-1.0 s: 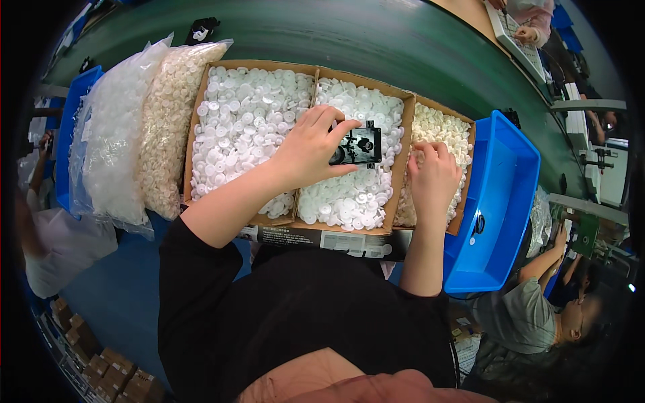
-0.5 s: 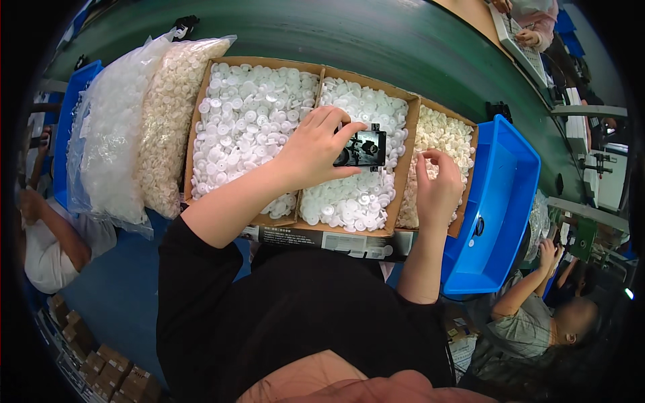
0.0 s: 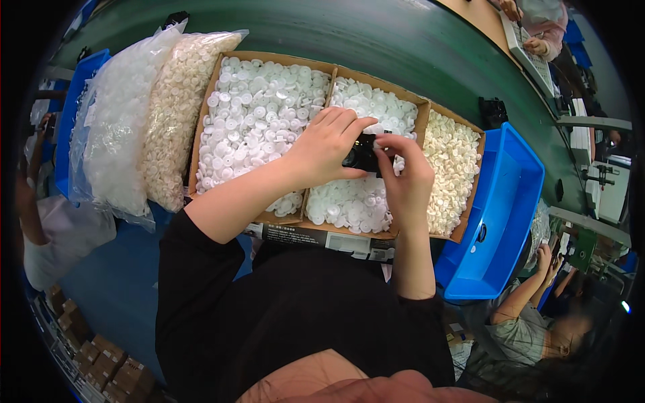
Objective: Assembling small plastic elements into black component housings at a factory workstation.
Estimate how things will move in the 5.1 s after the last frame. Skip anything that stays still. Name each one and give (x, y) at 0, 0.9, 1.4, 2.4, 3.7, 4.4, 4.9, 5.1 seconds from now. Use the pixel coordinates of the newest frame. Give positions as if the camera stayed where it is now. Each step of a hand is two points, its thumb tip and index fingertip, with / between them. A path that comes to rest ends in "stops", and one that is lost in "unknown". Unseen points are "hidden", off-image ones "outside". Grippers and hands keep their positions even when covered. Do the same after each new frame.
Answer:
white plastic gear: hidden hidden hidden (368, 157) (371, 159) (385, 149) stops
small white plastic gear: hidden hidden (346, 184) (387, 171) (384, 153) hidden hidden hidden
left hand: (363, 173)/(377, 122) (337, 151)/(362, 106) (303, 173)/(305, 163) (360, 159)/(371, 152) (369, 162)/(378, 151) (371, 160)/(385, 150) (371, 165)/(394, 154) (371, 167)/(393, 151)
right hand: (379, 153)/(383, 141) (353, 189)/(357, 187) (349, 191)/(354, 186) (387, 176)/(394, 170) (387, 155)/(391, 144) (407, 168)/(409, 160) (417, 171)/(418, 162) (418, 172)/(420, 163)

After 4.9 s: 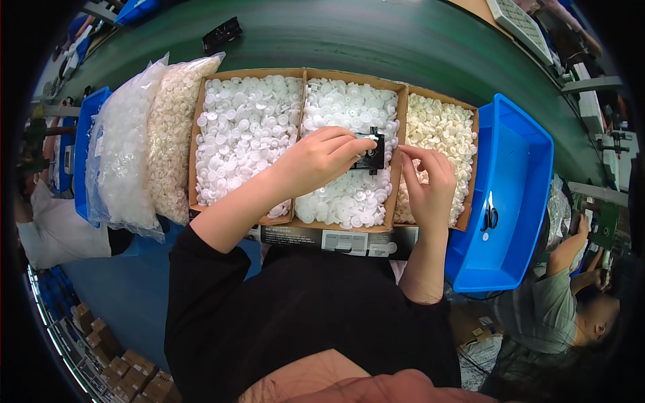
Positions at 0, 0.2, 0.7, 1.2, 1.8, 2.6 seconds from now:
black component housing: (361, 151) (361, 151) (351, 153) (361, 64) (314, 58) (314, 58)
black component housing: (222, 35) (222, 35) (222, 35) (185, 43) (227, 1) (343, 132)
left hand: (356, 160)/(374, 145) (357, 162)/(373, 142) (303, 98)/(306, 66) (172, 55)/(180, 35) (225, 26)/outside (353, 155)/(364, 106)
right hand: (404, 159)/(404, 150) (406, 160)/(406, 151) (363, 173)/(358, 133) (391, 67)/(360, 36) (425, 123)/(428, 118) (375, 148)/(378, 143)

